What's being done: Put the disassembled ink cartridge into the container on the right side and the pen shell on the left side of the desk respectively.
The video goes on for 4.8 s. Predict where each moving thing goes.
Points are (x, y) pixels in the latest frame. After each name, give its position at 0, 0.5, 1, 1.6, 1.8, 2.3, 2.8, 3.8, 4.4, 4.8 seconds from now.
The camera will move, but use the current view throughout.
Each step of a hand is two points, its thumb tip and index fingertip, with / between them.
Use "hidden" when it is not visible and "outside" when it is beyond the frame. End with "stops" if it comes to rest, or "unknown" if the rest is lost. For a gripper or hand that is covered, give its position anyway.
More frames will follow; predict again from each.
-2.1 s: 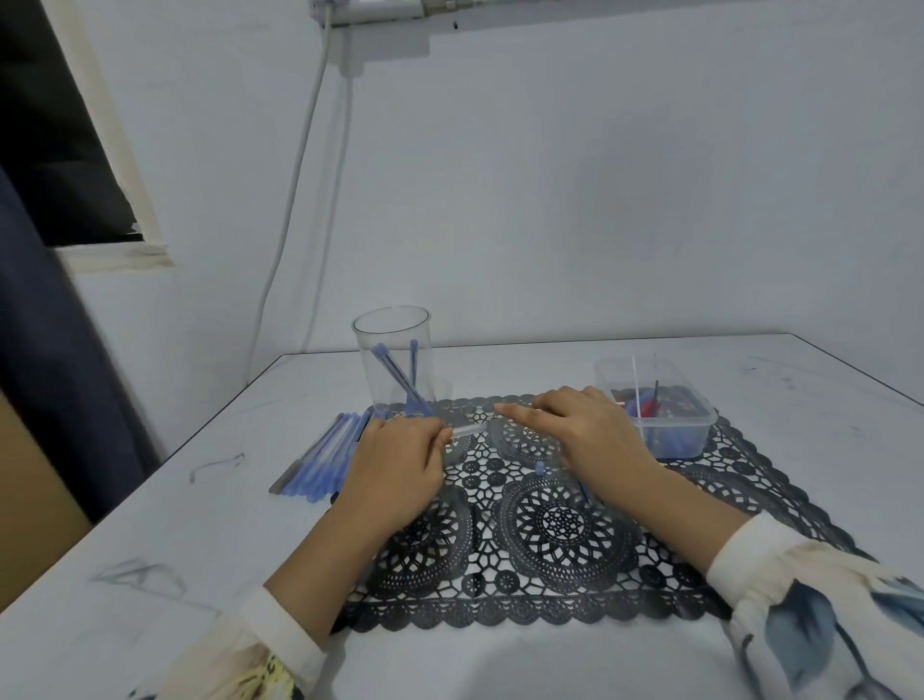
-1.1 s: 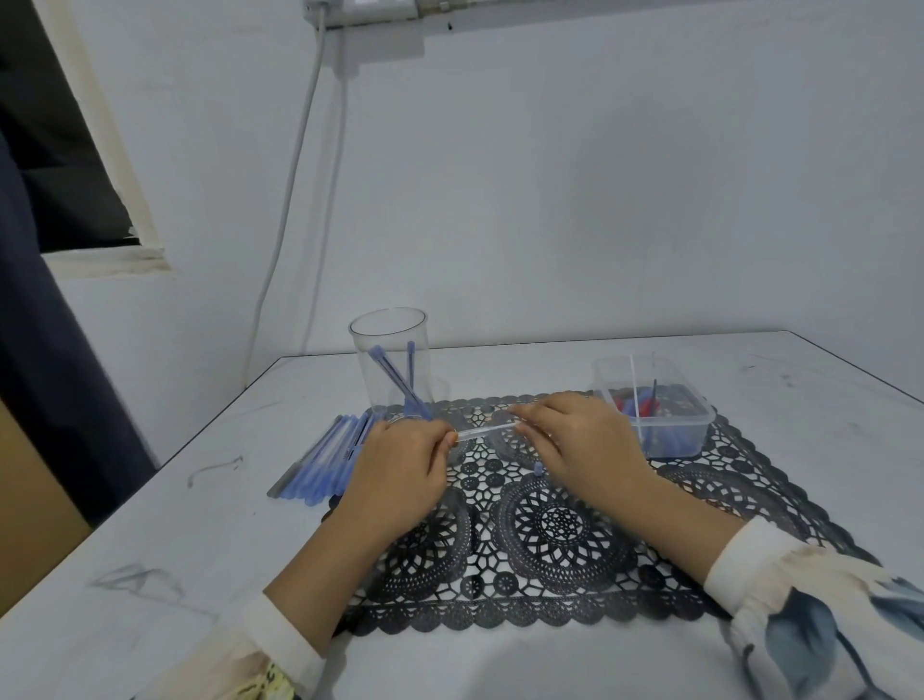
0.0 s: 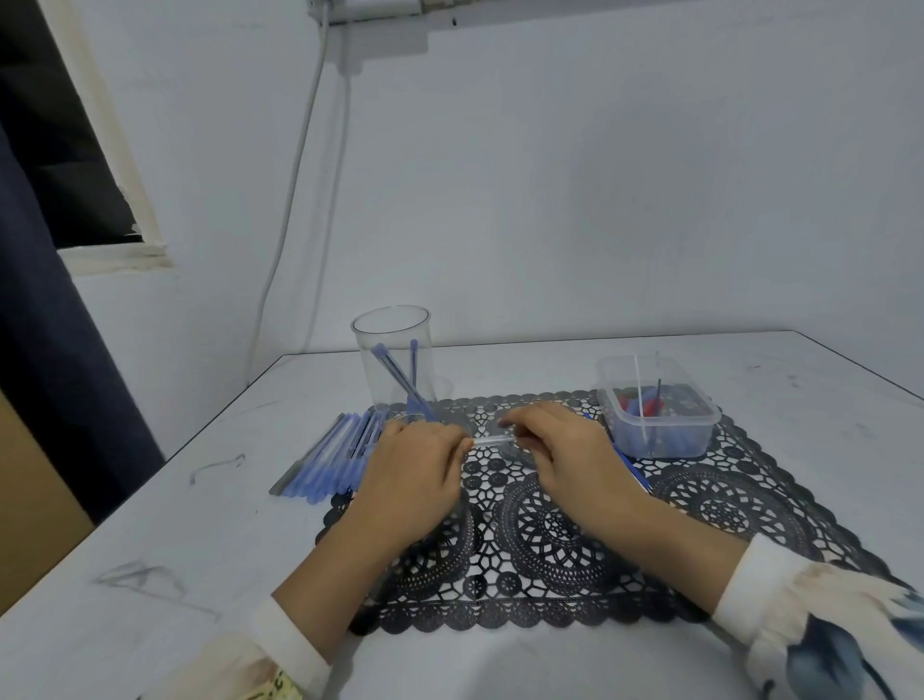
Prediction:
left hand: (469, 430)/(469, 447) (467, 431)/(470, 444) (460, 429)/(460, 447) (463, 430)/(462, 447) (467, 431)/(466, 448) (469, 432)/(469, 454) (475, 434)/(470, 460) (471, 427)/(477, 428) (477, 441)/(484, 440) (488, 448)/(494, 444)
right hand: (525, 441)/(498, 419) (522, 428)/(499, 406) (527, 459)/(517, 455) (525, 442)/(508, 437) (513, 449)/(504, 433) (511, 447)/(504, 431) (520, 427)/(499, 423) (517, 421)/(507, 431) (512, 432)/(505, 436) (532, 437)/(521, 449)

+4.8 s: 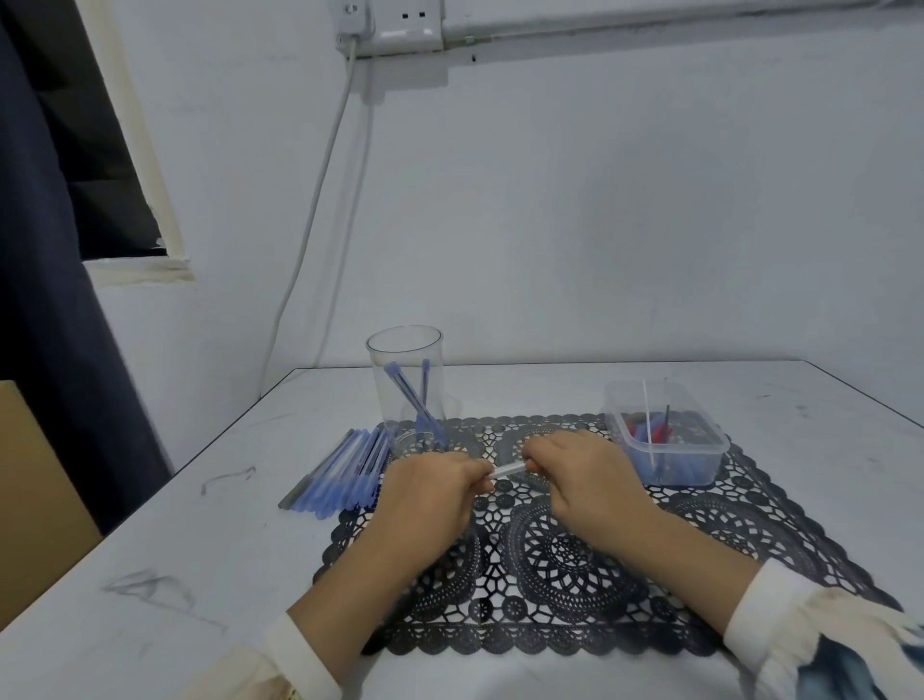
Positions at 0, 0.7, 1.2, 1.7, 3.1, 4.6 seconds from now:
clear pen barrel: (500, 471) (425, 415) (349, 435) hidden hidden hidden
blue ballpoint pen: (424, 394) (424, 394) (424, 394) (424, 394) (424, 394) (465, 445)
small blue pen end cap: hidden (473, 397) (357, 396) hidden hidden hidden
left hand: (496, 470)/(502, 465) (409, 430)/(421, 413) (357, 433)/(345, 460) (352, 455)/(353, 468) (428, 342)/(431, 344) (506, 439)/(499, 414)
right hand: (540, 460)/(529, 471) (483, 509)/(483, 435) (485, 546)/(478, 471) stops

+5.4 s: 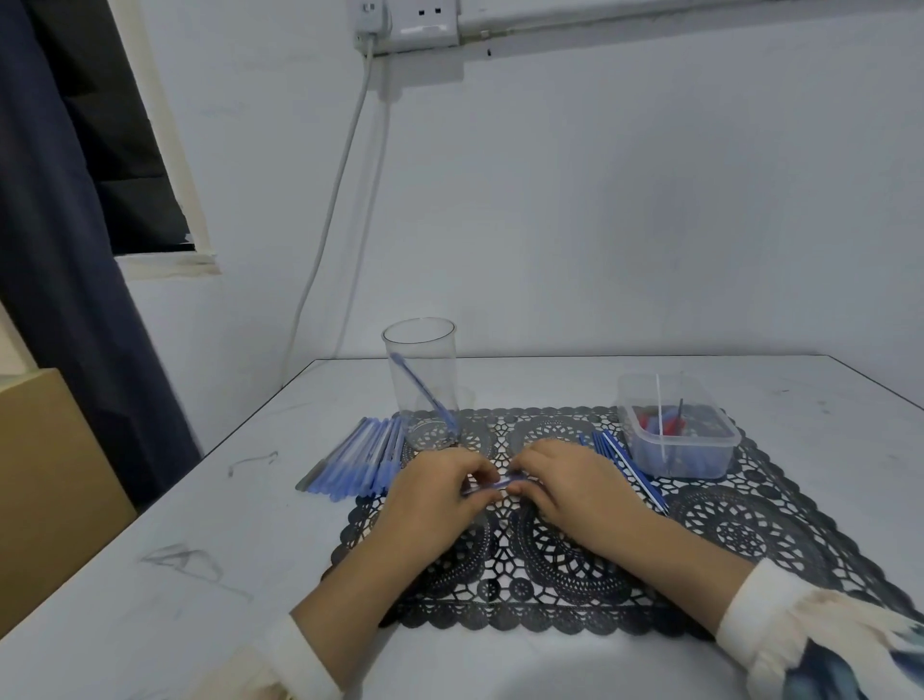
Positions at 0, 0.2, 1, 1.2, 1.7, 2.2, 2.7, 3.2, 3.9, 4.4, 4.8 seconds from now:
blue ballpoint pen: (484, 488) (485, 485) (496, 475) (494, 469) (501, 476) (489, 471) (487, 465) (485, 461) (484, 456) (470, 444) (468, 442)
left hand: (509, 489)/(505, 475) (504, 492)/(503, 474) (499, 465)/(504, 465) (497, 460)/(502, 462) (508, 468)/(510, 464) (496, 461)/(498, 456) (490, 454)/(495, 448) (485, 454)/(491, 448) (483, 451)/(492, 444) (468, 438)/(476, 430) (465, 436)/(473, 428)
right hand: (505, 479)/(507, 467) (516, 486)/(520, 476) (537, 455)/(528, 452) (529, 458)/(522, 451) (532, 466)/(516, 455) (517, 468)/(510, 456) (527, 459)/(511, 446) (527, 463)/(516, 462) (524, 454)/(511, 441) (570, 454)/(531, 413) (543, 476)/(525, 472)

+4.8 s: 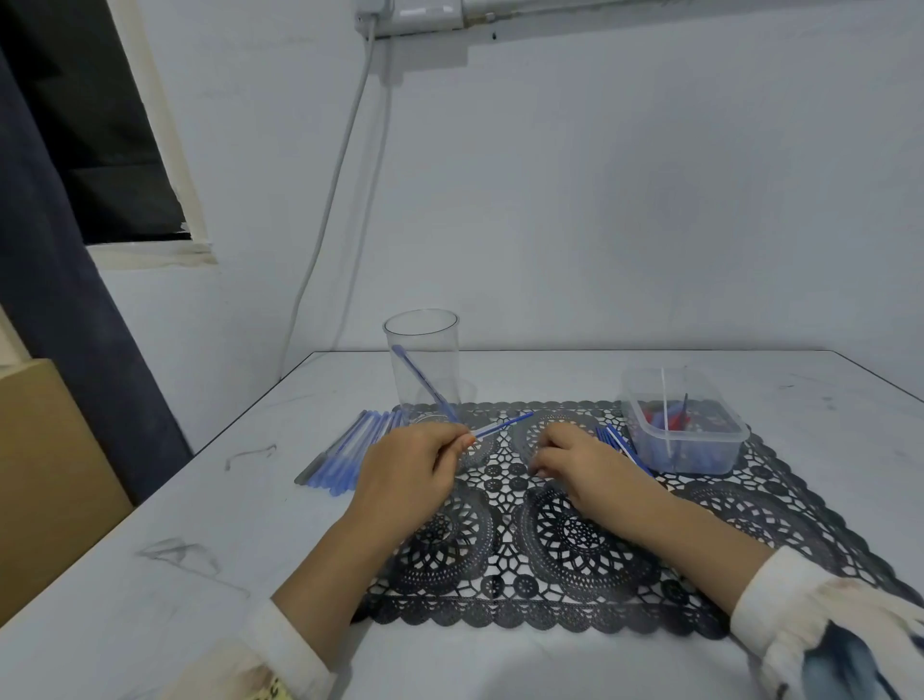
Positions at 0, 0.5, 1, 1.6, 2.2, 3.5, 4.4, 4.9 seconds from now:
blue ballpoint pen: (471, 436) (473, 438) (482, 449) stops
thin white refill tube: (666, 406) (666, 406) (666, 406) (666, 406) hidden hidden (649, 365) (611, 389)
blue ink cartridge: (495, 427) (496, 430) (505, 442) (520, 441) (574, 422) hidden hidden hidden
left hand: (468, 430)/(476, 422) (474, 435)/(477, 423) (488, 443)/(492, 439) stops
right hand: (546, 471)/(529, 467) (523, 474)/(513, 469) (538, 444)/(512, 420) (539, 445)/(536, 434) (600, 441)/(582, 424) (647, 370)/(628, 367) (662, 385)/(638, 367) (626, 391)/(623, 383)

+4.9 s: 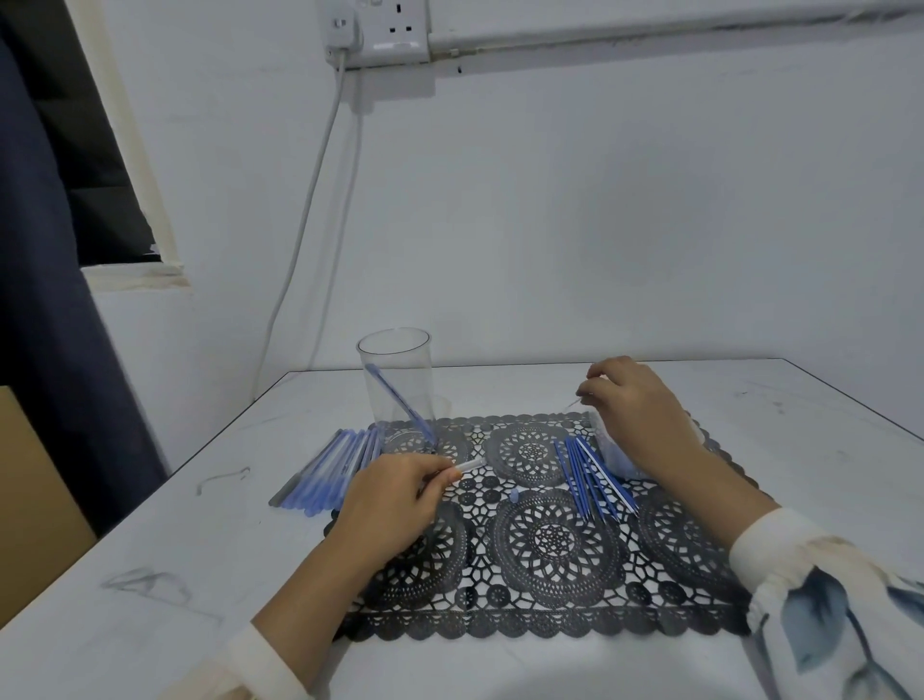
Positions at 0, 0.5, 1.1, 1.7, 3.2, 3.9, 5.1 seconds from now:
blue ballpoint pen: (455, 469) (451, 464) (457, 469) (460, 466) (479, 474) (461, 462) (476, 469)
thin white refill tube: (576, 401) (492, 440) (485, 457) (493, 456) hidden hidden hidden
left hand: (460, 464)/(463, 453) (451, 461)/(459, 454) (459, 464)/(464, 452) (460, 462)/(465, 452) (483, 469)/(482, 462) (461, 459)/(462, 453) (477, 469)/(481, 457)
right hand: (592, 402)/(589, 395) (558, 456)/(497, 429) (547, 484)/(485, 448) (533, 468)/(499, 441) (538, 490)/(472, 428) (511, 498)/(487, 496) (507, 457)/(493, 443)

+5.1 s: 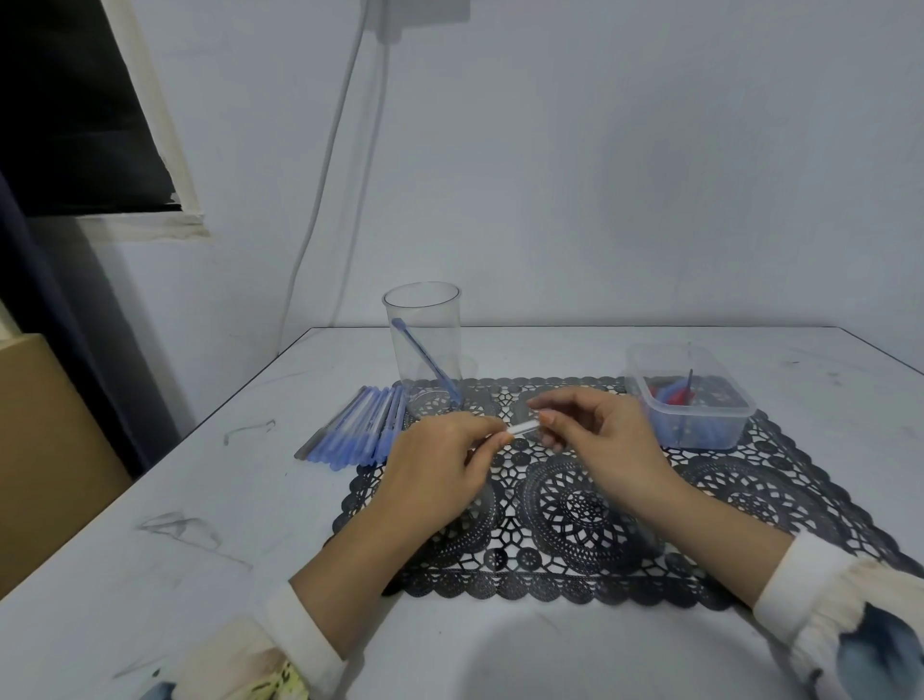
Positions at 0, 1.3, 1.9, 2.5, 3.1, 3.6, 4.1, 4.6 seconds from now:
blue ballpoint pen: (508, 430) (509, 423) (519, 428) (511, 421) (345, 354) hidden hidden hidden
left hand: (509, 430)/(514, 418) (513, 426)/(513, 413) (509, 437)/(522, 412) (492, 435)/(507, 415) (344, 368)/(334, 348) (360, 425)/(361, 429) (367, 424)/(382, 443) (389, 278)/(395, 277)
right hand: (541, 419)/(527, 404) (539, 415)/(531, 425) (550, 408)/(548, 431) (538, 403)/(546, 448) (485, 511)/(490, 435) stops

